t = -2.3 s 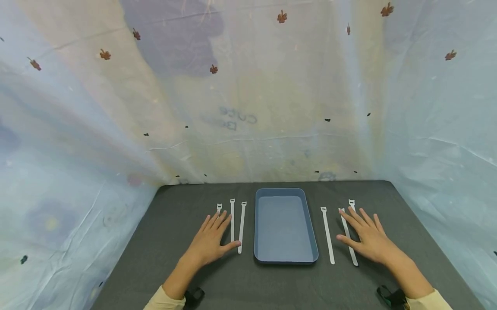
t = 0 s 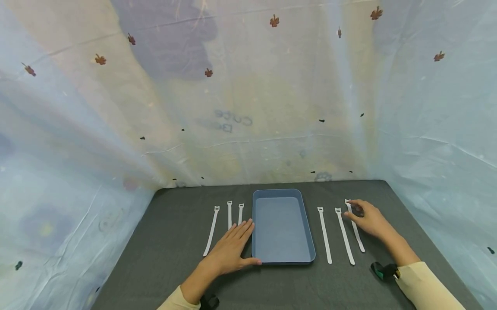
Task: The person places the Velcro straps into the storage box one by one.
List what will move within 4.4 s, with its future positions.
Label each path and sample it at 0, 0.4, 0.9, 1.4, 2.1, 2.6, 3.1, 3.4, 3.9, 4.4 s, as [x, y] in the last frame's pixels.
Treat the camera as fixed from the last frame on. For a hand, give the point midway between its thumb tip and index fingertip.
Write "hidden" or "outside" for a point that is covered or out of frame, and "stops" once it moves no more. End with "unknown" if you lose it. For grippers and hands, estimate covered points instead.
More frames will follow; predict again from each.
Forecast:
white Velcro strap: [355, 227] [355, 227] [355, 227] [355, 227] [355, 226] [357, 224] [354, 221] [348, 216] [332, 212] [313, 212]
right hand: [346, 209] [349, 208] [351, 210] [350, 211] [351, 212] [353, 210] [350, 203] [345, 197] [332, 192] [314, 192]

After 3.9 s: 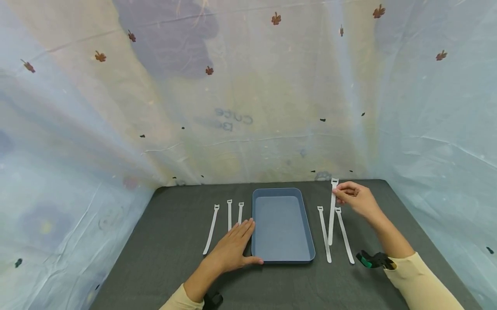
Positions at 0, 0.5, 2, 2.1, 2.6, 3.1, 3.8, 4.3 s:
white Velcro strap: [332, 212] [313, 211] [269, 219] [269, 219] [265, 223] [260, 225] stops
right hand: [332, 192] [315, 192] [268, 199] [267, 200] [262, 205] [258, 209] stops

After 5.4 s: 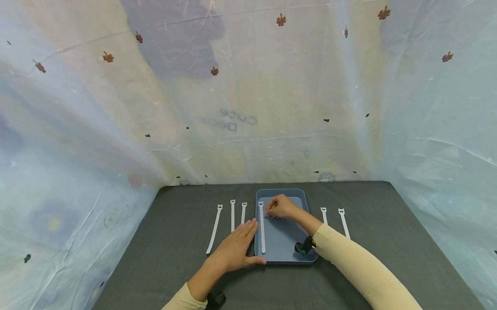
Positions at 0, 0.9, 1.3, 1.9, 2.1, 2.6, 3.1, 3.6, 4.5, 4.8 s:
right hand: [264, 213] [279, 210] [289, 209] [307, 209] [314, 209] [327, 210] [338, 211] [343, 215] stops

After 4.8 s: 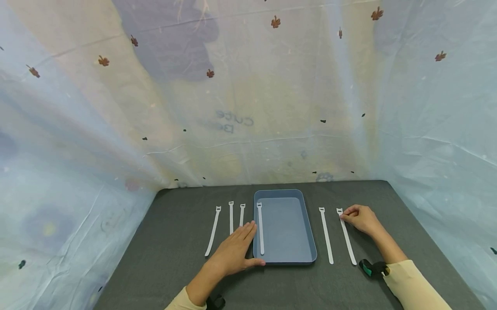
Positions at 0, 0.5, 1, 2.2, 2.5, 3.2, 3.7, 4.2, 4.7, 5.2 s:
white Velcro strap: [346, 237] [347, 236] [349, 236] [351, 235] [351, 233] [351, 229] [349, 223] [340, 218] [326, 214] [307, 214]
right hand: [342, 218] [341, 218] [341, 219] [338, 218] [335, 215] [333, 206] [331, 201] [325, 194] [314, 189] [299, 191]

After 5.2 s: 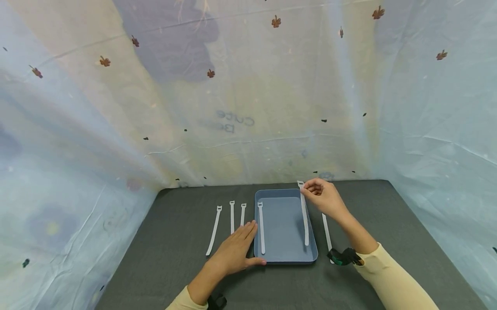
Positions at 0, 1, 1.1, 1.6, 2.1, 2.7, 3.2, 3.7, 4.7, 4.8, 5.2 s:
white Velcro strap: [304, 214] [281, 221] [279, 222] [274, 224] [271, 225] stops
right hand: [300, 191] [276, 199] [274, 200] [270, 204] [267, 207] [266, 209] [265, 210] [265, 210] [268, 208] [269, 207] [275, 205]

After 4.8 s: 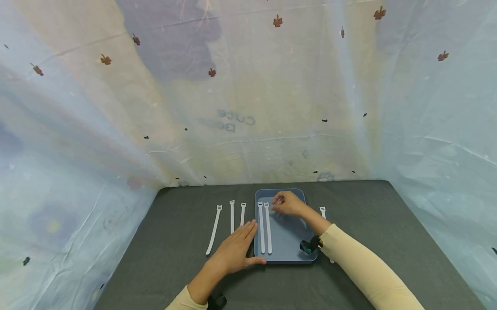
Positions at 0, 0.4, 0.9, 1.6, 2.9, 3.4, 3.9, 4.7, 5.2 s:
white Velcro strap: [324, 215] [324, 215] [324, 215] [324, 215] [324, 215] [334, 235] [339, 236] [341, 237] [341, 230]
right hand: [269, 207] [276, 205] [288, 203] [309, 207] [324, 216] [323, 216] [323, 217] [324, 217] [321, 212]

